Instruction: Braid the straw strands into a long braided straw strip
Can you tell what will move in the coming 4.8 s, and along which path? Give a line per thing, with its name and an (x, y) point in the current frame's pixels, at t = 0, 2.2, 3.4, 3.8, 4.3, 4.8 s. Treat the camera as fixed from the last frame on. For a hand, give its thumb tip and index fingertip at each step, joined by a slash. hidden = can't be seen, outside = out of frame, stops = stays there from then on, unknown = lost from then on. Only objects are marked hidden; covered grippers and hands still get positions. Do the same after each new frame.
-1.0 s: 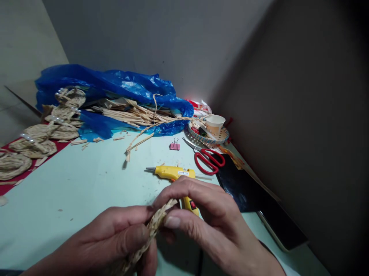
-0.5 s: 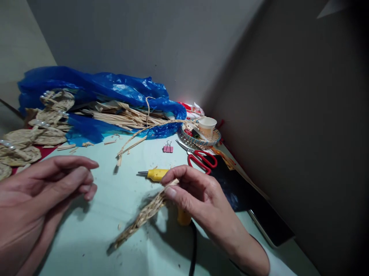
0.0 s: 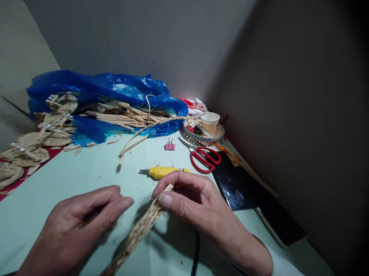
braided straw strip: (139, 231) (170, 214) (198, 207) (207, 193) (203, 204) (248, 199)
right hand: (152, 194)/(157, 202) (198, 158)/(192, 171) (210, 148)/(201, 163) (211, 149)/(206, 164) (214, 150)/(204, 165) (269, 111)/(234, 137)

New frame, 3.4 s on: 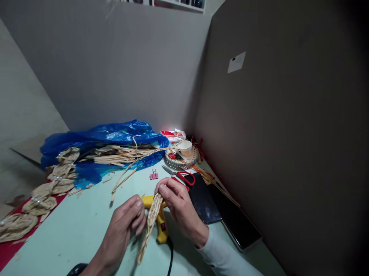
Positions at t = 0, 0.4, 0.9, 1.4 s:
braided straw strip: (150, 225) (166, 214) (158, 222) (160, 215)
left hand: (146, 198)/(140, 216) (140, 190)/(139, 206) (138, 192)/(135, 208) (136, 184)/(132, 187)
right hand: (159, 185)/(158, 194) (170, 181)/(170, 192) (165, 184)/(164, 194) (168, 170)/(165, 180)

